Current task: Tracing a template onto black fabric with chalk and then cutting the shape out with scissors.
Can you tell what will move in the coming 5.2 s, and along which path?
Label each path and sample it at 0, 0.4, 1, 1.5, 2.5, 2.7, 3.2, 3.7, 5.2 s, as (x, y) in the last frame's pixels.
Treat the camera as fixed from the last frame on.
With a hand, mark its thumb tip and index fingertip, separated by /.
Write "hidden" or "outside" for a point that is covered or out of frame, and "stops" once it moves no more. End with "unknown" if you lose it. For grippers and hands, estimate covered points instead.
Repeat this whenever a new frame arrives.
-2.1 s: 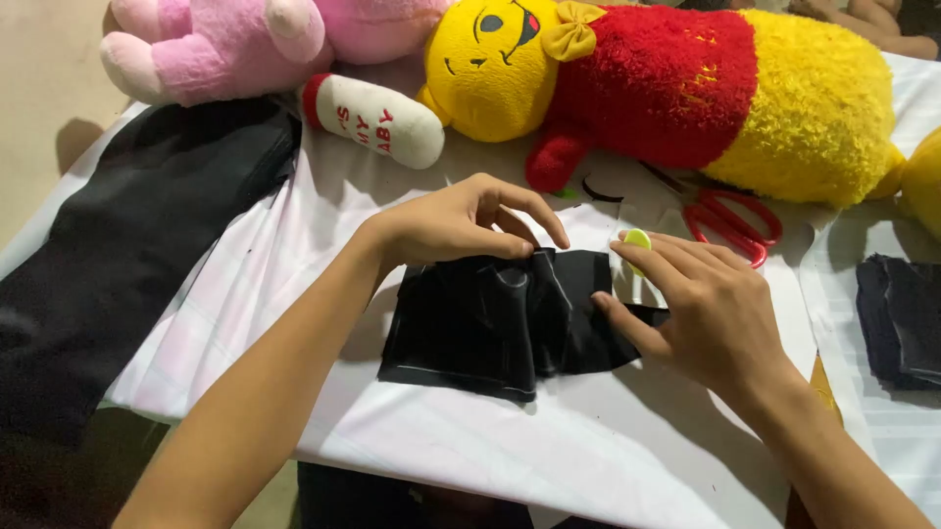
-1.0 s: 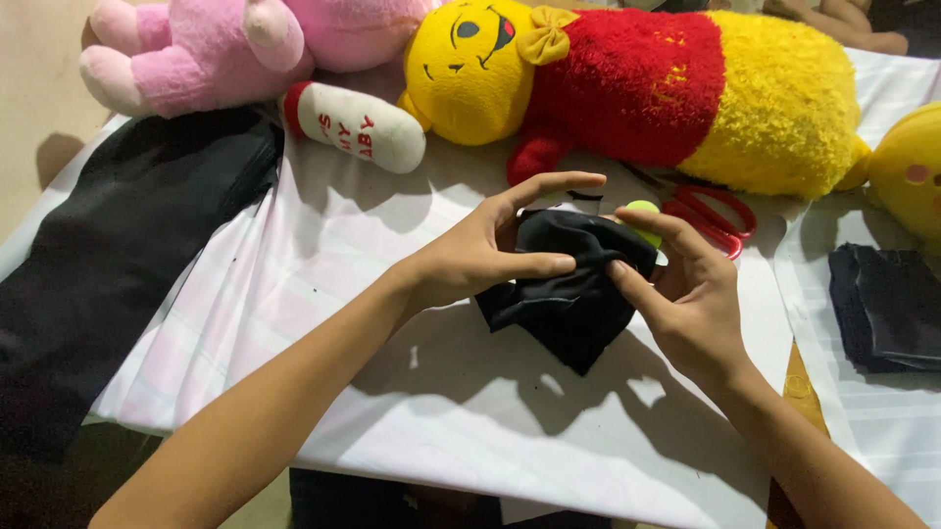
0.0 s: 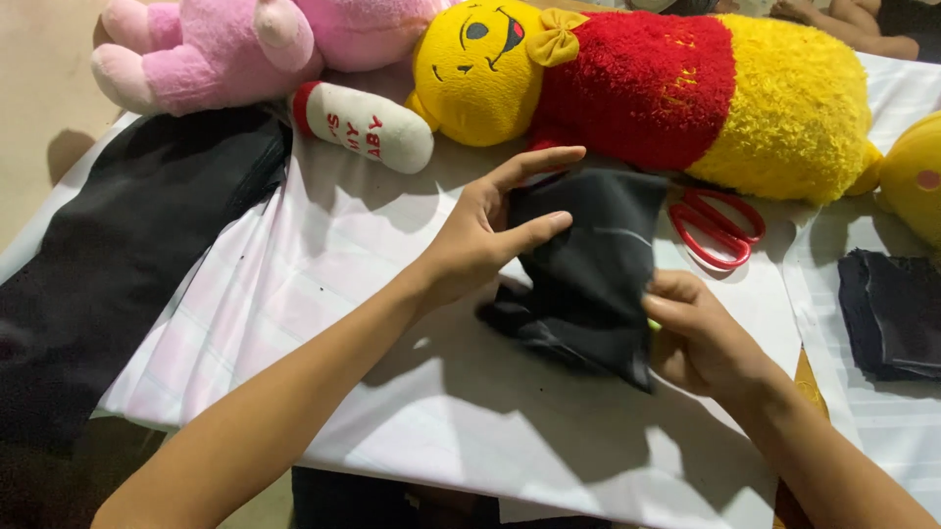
black fabric strip with chalk outlines: (585, 276) (580, 331) (573, 318) (554, 325) (557, 379) (558, 381) (558, 373) (565, 381) (564, 366)
round yellow-green chalk: (654, 323) (650, 303) (643, 268) (637, 241) (687, 234) (657, 244) (665, 240) (678, 238) (633, 240)
white paper template: (651, 265) (651, 265) (651, 265) (651, 265) (649, 221) (629, 228) (628, 223) (633, 219) (588, 275)
left hand: (571, 217)/(577, 145) (567, 236)/(577, 153) (546, 227)/(561, 151) (553, 247)/(573, 151) (582, 291)/(578, 231) (560, 250)/(560, 243) (575, 279)/(594, 259) (589, 300)/(605, 253) (560, 310)/(583, 236)
right hand: (631, 299)/(606, 290) (674, 281)/(605, 281) (625, 310)/(615, 340) (608, 282)/(613, 235) (663, 241)/(663, 233) (629, 249)/(640, 255) (647, 242)/(646, 247) (652, 239)/(656, 244) (627, 268)/(612, 235)

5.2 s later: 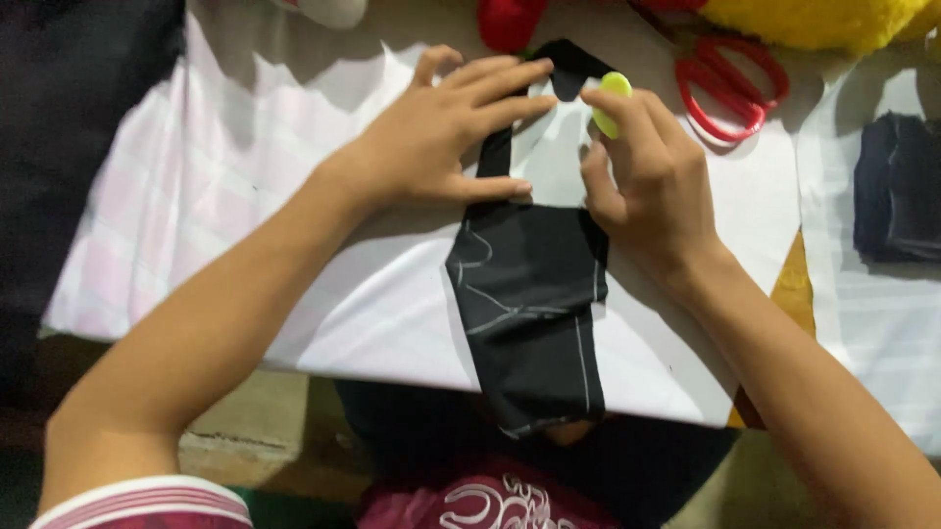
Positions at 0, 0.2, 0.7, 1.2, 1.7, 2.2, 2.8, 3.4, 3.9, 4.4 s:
round yellow-green chalk: (613, 103) (619, 99) (627, 98) (615, 103) (626, 92) (597, 116) (597, 115) (525, 279) (597, 130) (606, 109)
white paper template: (553, 150) (557, 148) (554, 148) (550, 150) (556, 133) (551, 138) (558, 129) (552, 174) (547, 184) (552, 182)
left hand: (526, 194)/(556, 101) (527, 194)/(555, 104) (510, 178)/(554, 95) (523, 187)/(545, 119) (526, 173)/(551, 95) (529, 159)/(546, 118) (520, 196)/(547, 86) (509, 253)/(526, 143) (518, 238)/(560, 123) (527, 218)/(554, 95)
right hand: (603, 140)/(587, 97) (612, 138)/(592, 87) (620, 142)/(604, 94) (606, 142)/(591, 94) (607, 133)/(605, 83) (578, 151)/(575, 111) (571, 158)/(577, 117) (536, 325)/(496, 299) (568, 166)/(571, 125) (579, 160)/(581, 99)

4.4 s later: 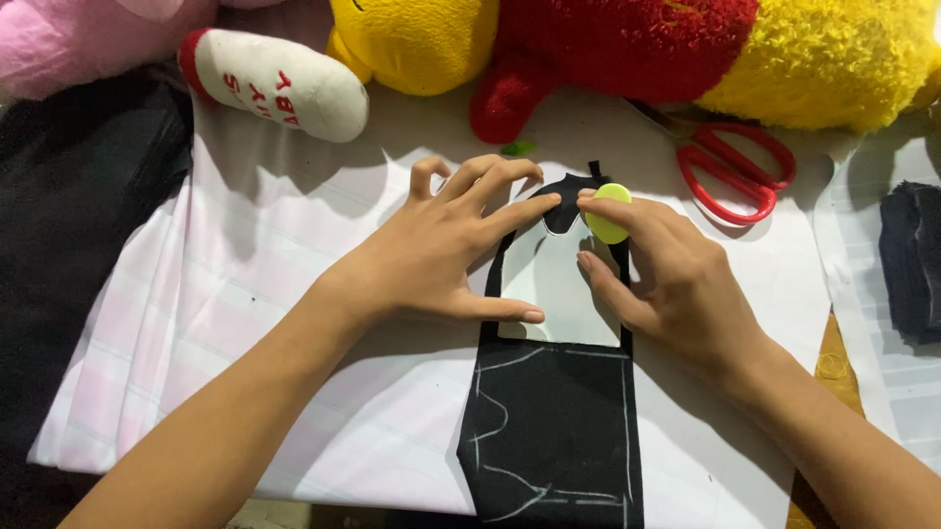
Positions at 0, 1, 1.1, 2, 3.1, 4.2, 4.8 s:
round yellow-green chalk: (610, 213) (591, 234) (591, 233) (597, 228) (652, 190) (669, 188) (669, 187)
left hand: (537, 325)/(555, 199) (543, 313)/(564, 206) (544, 311)/(562, 204) (535, 260)/(540, 182) (555, 294)/(578, 221) (563, 318)/(589, 234) (555, 332)/(579, 264)
right hand: (587, 262)/(584, 204) (573, 266)/(571, 233) (574, 262)/(570, 230) (578, 261)/(574, 227) (626, 221)/(626, 181) (627, 204)/(642, 188) (628, 205)/(642, 193)

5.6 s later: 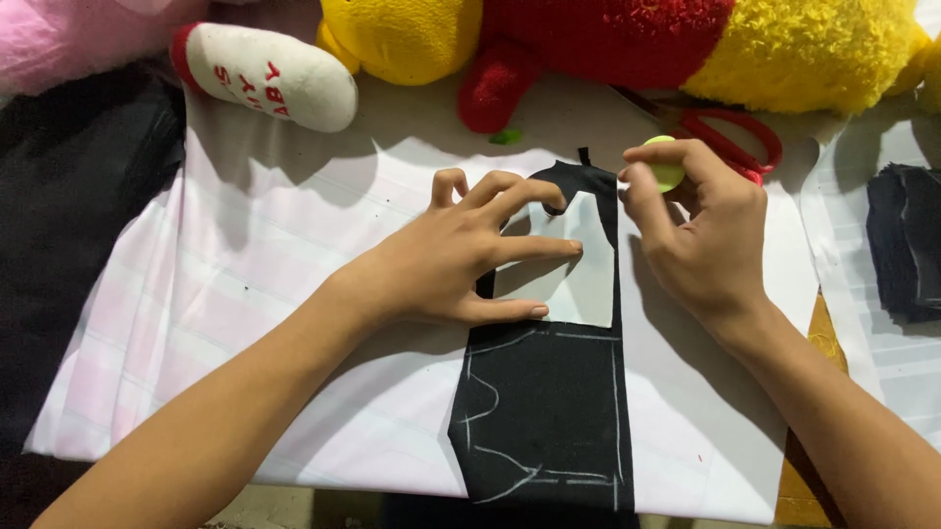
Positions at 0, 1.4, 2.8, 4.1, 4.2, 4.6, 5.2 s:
round yellow-green chalk: (662, 163) (617, 182) (673, 232) (639, 277) (638, 287) (646, 305) (611, 327)
left hand: (545, 313)/(575, 258) (560, 307)/(586, 232) (566, 301)/(604, 257) (576, 302)/(608, 259) (578, 302)/(607, 258) (577, 306)/(609, 258) (561, 288)/(605, 263)
right hand: (636, 168)/(626, 163) (608, 174)/(622, 169) (654, 224)/(676, 224) (630, 281)/(651, 278) (626, 292)/(646, 292) (640, 317)/(647, 312) (613, 345)/(624, 338)

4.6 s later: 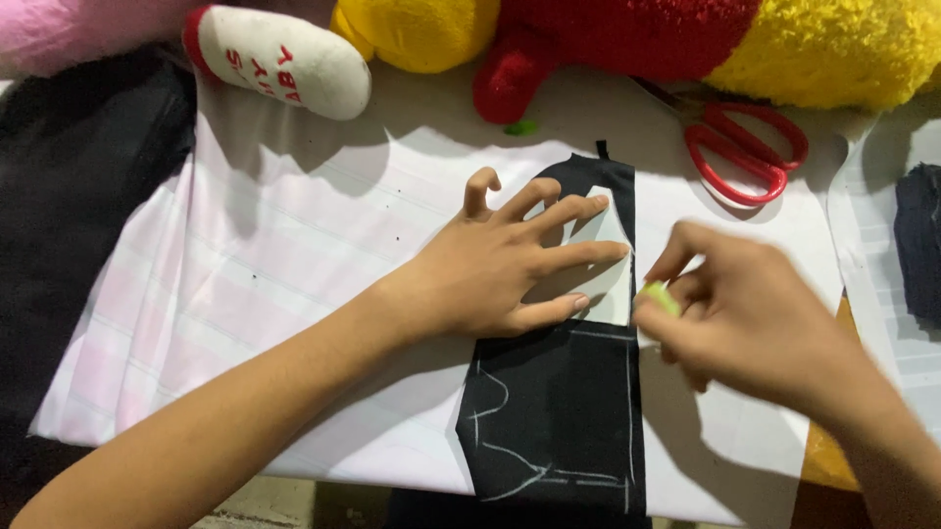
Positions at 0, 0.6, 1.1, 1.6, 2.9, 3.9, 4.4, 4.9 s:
round yellow-green chalk: (657, 303) (621, 325) (596, 327) (513, 326) (619, 177) (609, 160) (604, 171) (589, 158)
left hand: (586, 303)/(620, 254) (569, 284)/(616, 258) (573, 287)/(611, 263) (577, 293)/(607, 263) (574, 291)/(617, 253) (572, 289)/(613, 252) (568, 286)/(617, 247) (563, 286)/(613, 251)
right hand: (651, 315)/(659, 310) (622, 344)/(634, 336) (598, 338)/(636, 339) (526, 329)/(546, 340) (635, 185)/(625, 173) (626, 167)/(624, 159) (617, 185)/(628, 167) (595, 166)/(596, 155)

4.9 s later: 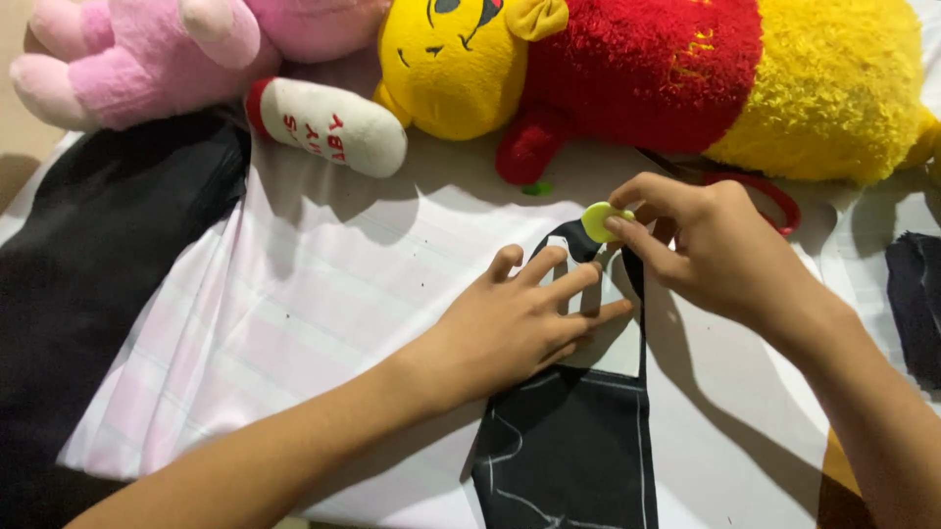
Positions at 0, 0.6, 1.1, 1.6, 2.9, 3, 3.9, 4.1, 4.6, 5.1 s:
round yellow-green chalk: (604, 222) (605, 231) (606, 242) (597, 253) (587, 241) (587, 238) (616, 218) (612, 221) (602, 229) (594, 235)
left hand: (580, 338)/(628, 307) (579, 334)/(617, 304) (575, 337)/(617, 305) (577, 320)/(609, 306) (551, 327)/(614, 307) (564, 326)/(620, 306) (567, 322)/(636, 297) (570, 313)/(623, 297) (560, 324)/(632, 294) (569, 334)/(621, 301)
right hand: (611, 229)/(610, 219) (616, 233)/(612, 227) (625, 238)/(612, 233) (642, 262)/(602, 249) (599, 232)/(594, 261) (600, 231)/(620, 274) (622, 219)/(619, 224) (620, 223)/(616, 229) (614, 232)/(610, 231) (607, 239)/(604, 235)

